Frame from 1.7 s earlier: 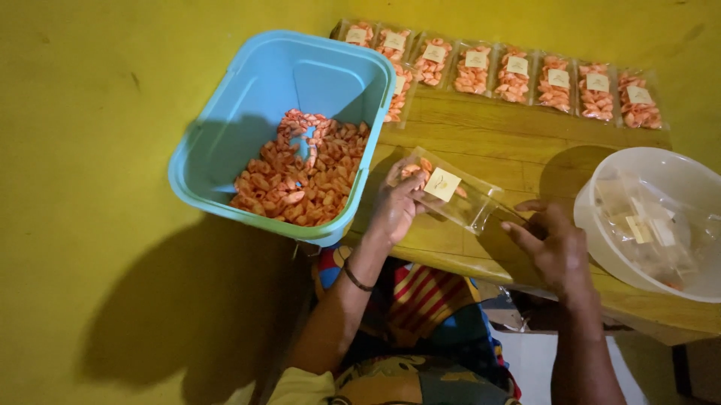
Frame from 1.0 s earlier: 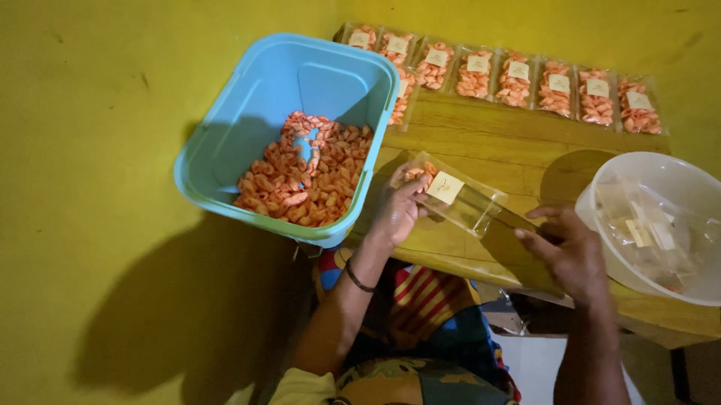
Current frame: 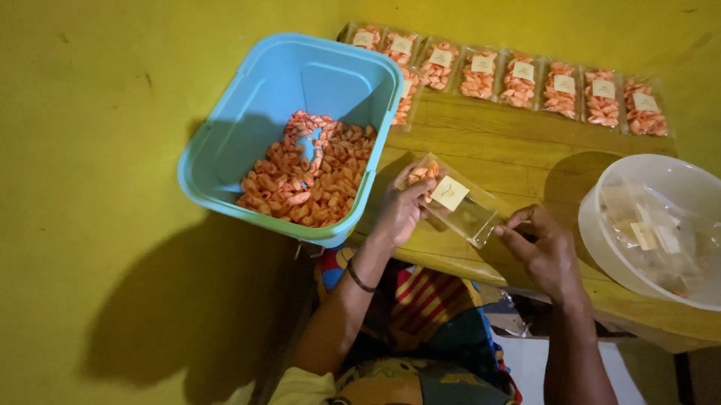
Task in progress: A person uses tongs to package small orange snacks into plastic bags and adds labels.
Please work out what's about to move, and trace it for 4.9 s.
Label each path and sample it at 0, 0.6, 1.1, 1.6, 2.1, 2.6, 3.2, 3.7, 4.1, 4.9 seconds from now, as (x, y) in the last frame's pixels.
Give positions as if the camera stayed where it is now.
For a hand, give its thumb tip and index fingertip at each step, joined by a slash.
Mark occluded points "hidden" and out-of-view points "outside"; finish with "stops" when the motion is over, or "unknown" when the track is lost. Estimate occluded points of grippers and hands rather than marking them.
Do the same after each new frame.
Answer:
clear labeled plastic bag: (454, 199) (452, 190) (451, 183) (450, 184) (449, 187) (447, 187) (445, 184) (450, 187) (460, 199) (462, 200)
metal tongs: (492, 217) (527, 229) (500, 156) (323, 142) (325, 130) (534, 183) (519, 221) (500, 209) (497, 206) (507, 204)
small orange snack: hidden hidden hidden hidden hidden (493, 152) (487, 198) hidden hidden hidden
left hand: (430, 183)/(428, 156) (422, 178)/(417, 153) (415, 165)/(418, 161) (401, 172)/(406, 174) (402, 178)/(405, 176) (410, 173)/(414, 152) (406, 170)/(408, 149) (415, 173)/(417, 151) (414, 171)/(431, 161) (430, 182)/(439, 174)
right hand: (501, 233)/(511, 229) (549, 255)/(557, 231) (520, 185)/(520, 181) (338, 144)/(349, 135) (341, 133)/(343, 125) (573, 211)/(570, 199) (554, 237)/(542, 242) (531, 222)/(521, 227) (518, 213)/(511, 220) (536, 216)/(536, 211)

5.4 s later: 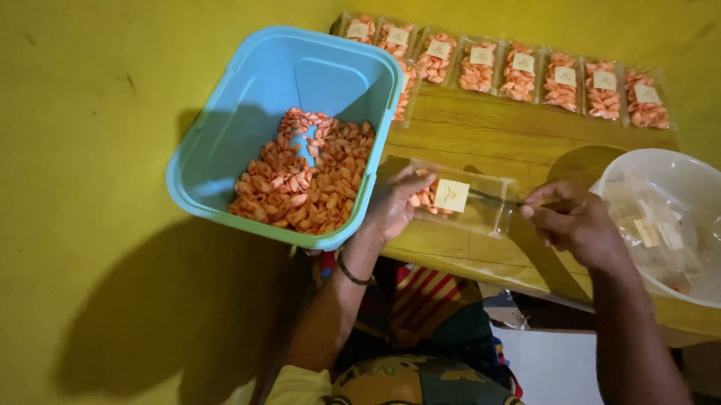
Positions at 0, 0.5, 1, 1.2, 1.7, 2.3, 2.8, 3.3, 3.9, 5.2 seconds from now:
clear labeled plastic bag: (460, 199) (458, 198) (462, 200) (461, 201) (462, 200) (464, 202) (460, 195) (465, 201) (456, 187) (441, 184)
metal tongs: (502, 201) (512, 208) (500, 211) (513, 205) (510, 215) (500, 203) (521, 207) (497, 206) (560, 208) (301, 148)
left hand: (429, 178)/(437, 171) (431, 184)/(436, 168) (439, 192)/(442, 168) (439, 191)/(441, 169) (440, 190)/(442, 169) (442, 194)/(444, 174) (437, 183)/(435, 182) (443, 192)/(445, 178) (431, 182)/(432, 169) (401, 179)/(406, 176)
right hand: (528, 212)/(531, 206) (544, 217)/(546, 215) (525, 217)/(528, 216) (540, 214)/(543, 213) (537, 222)/(542, 221) (525, 212)/(530, 210) (551, 215)/(552, 215) (522, 216)/(528, 213) (600, 229)/(596, 210) (310, 147)/(318, 135)

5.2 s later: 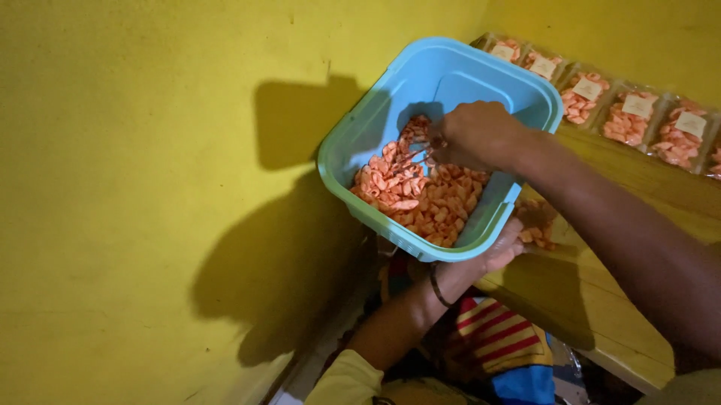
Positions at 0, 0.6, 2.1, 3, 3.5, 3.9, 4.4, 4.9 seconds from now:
clear labeled plastic bag: (552, 228) (553, 227) (584, 248) (588, 255) (586, 256) stops
metal tongs: (422, 154) (629, 175) (635, 270) (638, 278) (644, 281) (637, 283) (646, 283) (645, 283)
small orange snack: hidden (562, 144) (574, 225) (583, 229) (581, 230) stops
left hand: (507, 211)/(514, 209) (532, 211)/(537, 207) (562, 223)/(562, 220) (563, 229)/(563, 228) (564, 237)/(557, 224) (567, 239)/(562, 226) (571, 242)/(565, 226) (576, 243)/(569, 228)
right hand: (434, 156)/(442, 146) (659, 202)/(669, 189) (651, 292)/(643, 288) (649, 299)/(649, 288) (658, 304)/(659, 292) (651, 303)/(651, 289) (661, 304)/(663, 293) (659, 306)/(661, 292)

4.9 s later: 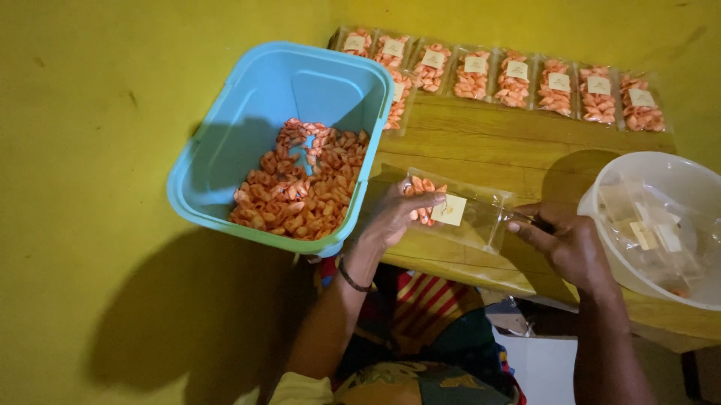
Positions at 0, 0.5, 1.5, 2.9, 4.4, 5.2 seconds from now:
clear labeled plastic bag: (455, 210) (456, 207) (449, 197) (437, 194) (446, 187) (456, 204)
metal tongs: (502, 214) (521, 219) (588, 178) (309, 143) (516, 214) (507, 221)
small orange snack: hidden hidden hidden hidden (487, 180) (469, 197)
left hand: (439, 198)/(437, 186) (437, 196)/(434, 187) (426, 190)/(425, 177) (404, 208)/(392, 190) (423, 182)/(423, 166) (432, 188)/(434, 181)
right hand: (515, 229)/(517, 217) (539, 240)/(545, 222) (598, 219)/(620, 188) (316, 146)/(340, 141) (535, 242)/(535, 233) (522, 241)/(523, 226)

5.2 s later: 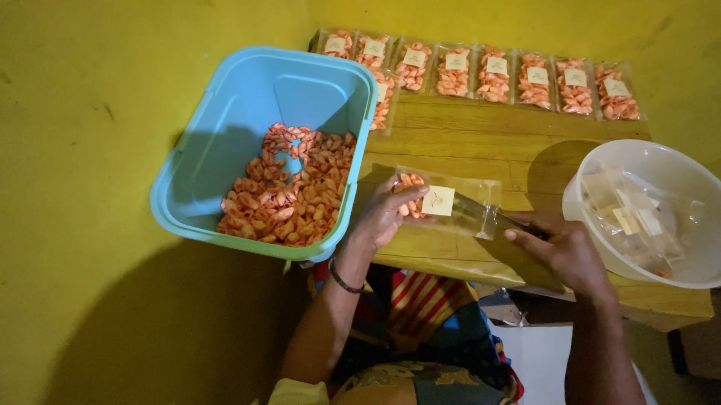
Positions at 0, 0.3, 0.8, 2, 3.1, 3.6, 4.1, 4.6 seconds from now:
clear labeled plastic bag: (446, 202) (444, 201) (445, 201) (436, 199) (412, 200) (432, 197) (430, 193) (430, 191)
metal tongs: (497, 217) (504, 215) (513, 214) (550, 199) (297, 165) (311, 127) (529, 174) (512, 212)
small orange snack: hidden hidden hidden hidden hidden (279, 129) (497, 141) (485, 184)
left hand: (422, 188)/(423, 181) (420, 188)/(421, 180) (418, 189)/(419, 180) (409, 188)/(404, 187) (394, 201)/(380, 175) (406, 195)/(413, 179) (402, 187)/(404, 180) (406, 185)/(405, 174)
right hand: (513, 236)/(513, 221) (522, 236)/(523, 219) (532, 233)/(529, 216) (574, 227)/(579, 206) (301, 162)/(325, 152) (334, 128)/(342, 122) (558, 201)/(558, 191) (539, 237)/(532, 232)

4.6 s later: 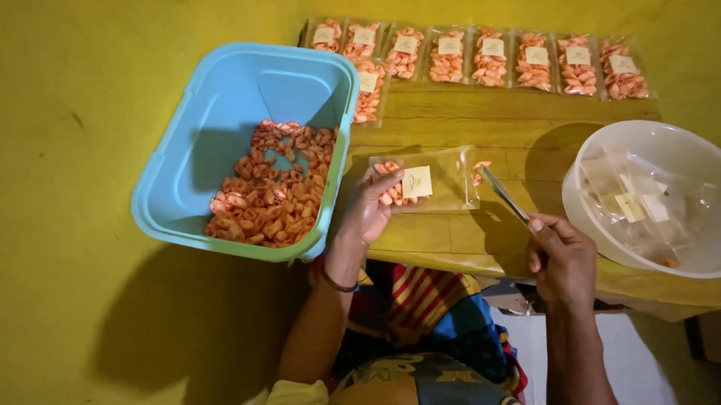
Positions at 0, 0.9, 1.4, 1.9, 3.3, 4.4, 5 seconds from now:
clear labeled plastic bag: (424, 181) (432, 194) (428, 190) (427, 187) (428, 192) (416, 177) (412, 181)
metal tongs: (508, 199) (478, 205) (497, 200) (511, 197) (477, 201) (484, 142) (277, 138)
small orange snack: (480, 171) (441, 177) (448, 177) (458, 188) hidden hidden hidden
right hand: (537, 223)/(530, 219) (504, 226)/(497, 216) (515, 222)/(515, 200) (535, 214)/(533, 195) (490, 219)/(492, 198) (512, 174)/(517, 135) (287, 138)/(300, 127)

